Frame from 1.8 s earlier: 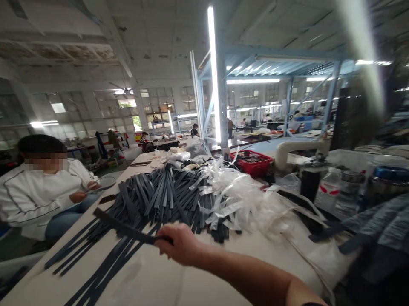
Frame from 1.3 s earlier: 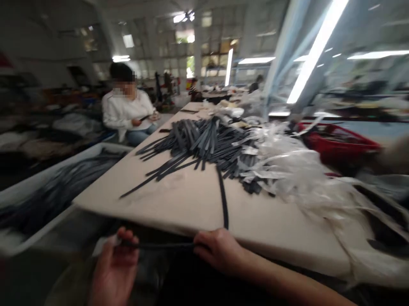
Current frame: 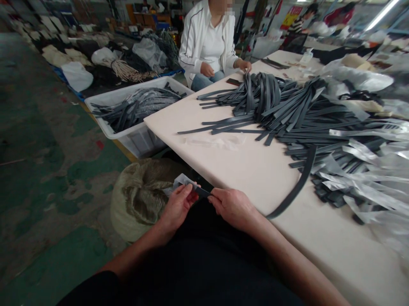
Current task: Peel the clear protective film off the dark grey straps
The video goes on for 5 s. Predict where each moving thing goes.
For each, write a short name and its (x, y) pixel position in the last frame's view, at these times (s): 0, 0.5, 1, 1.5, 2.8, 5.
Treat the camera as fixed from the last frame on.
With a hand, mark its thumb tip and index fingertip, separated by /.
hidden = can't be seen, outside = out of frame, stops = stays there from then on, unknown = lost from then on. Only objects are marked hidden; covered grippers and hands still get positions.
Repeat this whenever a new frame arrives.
dark grey strap: (246, 212) (236, 202) (221, 195) (208, 189) (202, 210) (197, 212)
clear plastic film sleeve: (181, 182) (180, 171) (185, 170) (200, 183) (198, 205) (189, 212)
left hand: (193, 186)/(194, 186) (198, 184)/(200, 184) (207, 187)/(210, 187) (209, 189)/(212, 190) (169, 177)/(178, 174) (139, 184)/(141, 186)
right hand: (207, 195)/(212, 204) (224, 198)/(214, 184) (225, 201)/(215, 186) (221, 203)/(212, 188) (229, 219)/(221, 224) (262, 167)/(251, 173)

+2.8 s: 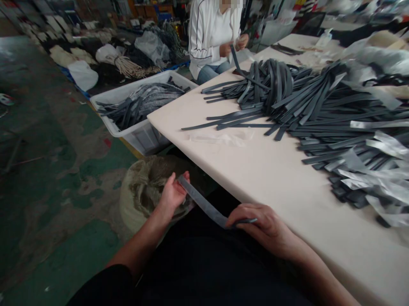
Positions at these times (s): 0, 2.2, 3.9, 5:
clear plastic film sleeve: (203, 204) (195, 211) hidden hidden
dark grey strap: (217, 122) (217, 122) (229, 109) (292, 209)
left hand: (174, 175)/(183, 172) (144, 182)/(146, 183) (211, 111)/(209, 110) (252, 127)/(248, 128)
right hand: (236, 221)/(228, 225) (274, 166)/(261, 172) (305, 163)/(298, 155) unknown

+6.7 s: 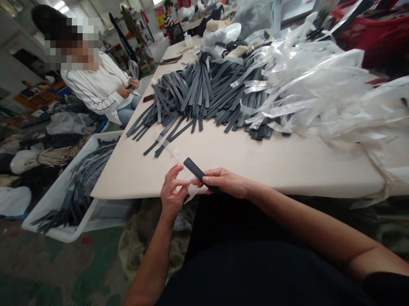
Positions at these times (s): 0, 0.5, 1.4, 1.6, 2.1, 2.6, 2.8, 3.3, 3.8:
dark grey strap: (210, 183) (217, 179) (237, 179) (247, 196) (241, 203) (241, 203) (240, 204) (269, 210) (274, 219)
clear plastic film sleeve: (179, 162) (183, 165) (190, 167) (187, 163) (187, 163) (187, 163) (186, 163) (186, 162) (189, 176)
right hand: (201, 181)/(194, 185) (209, 178)/(203, 181) (232, 179)/(224, 185) (247, 199)/(248, 211) (239, 204)/(243, 213) (238, 203)/(241, 212) (235, 202)/(239, 211) (272, 213)/(256, 195) unknown

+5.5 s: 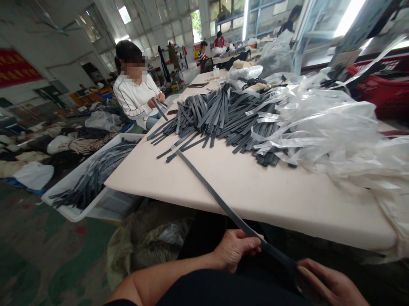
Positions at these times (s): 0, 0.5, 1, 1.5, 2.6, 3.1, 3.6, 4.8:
dark grey strap: (246, 229) (238, 216) (227, 206) (195, 218) (215, 212) (198, 223) (135, 197) hidden
clear plastic film sleeve: (208, 187) (207, 183) (205, 182) (188, 209) (213, 215) (174, 232) (114, 213) hidden
left hand: (263, 240)/(263, 238) (252, 226)/(254, 226) (238, 219)/(246, 220) (149, 156)/(154, 152) (223, 213)/(225, 226) (138, 204)/(145, 204) (80, 228)/(86, 227) (172, 157)/(174, 155)

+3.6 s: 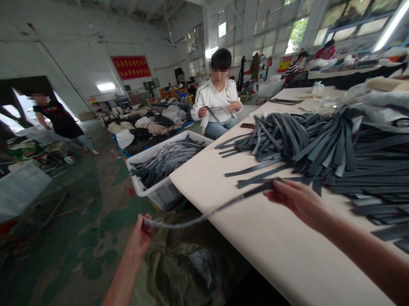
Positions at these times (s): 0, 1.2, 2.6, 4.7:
dark grey strap: (262, 176) (269, 173) (322, 240) (301, 204)
left hand: (143, 211)/(147, 214) (246, 184)/(247, 181) outside outside
right hand: (272, 172)/(266, 181) (369, 280)/(344, 265) (313, 262)/(299, 251) (296, 200)/(278, 199)

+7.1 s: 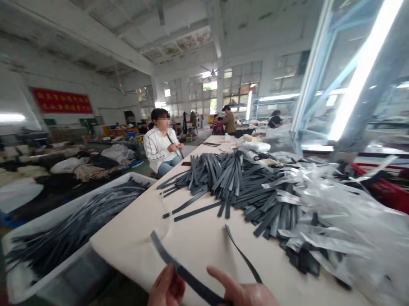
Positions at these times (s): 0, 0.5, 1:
dark grey strap: (214, 297) outside outside
clear plastic film sleeve: (163, 228) (166, 242) (170, 260)

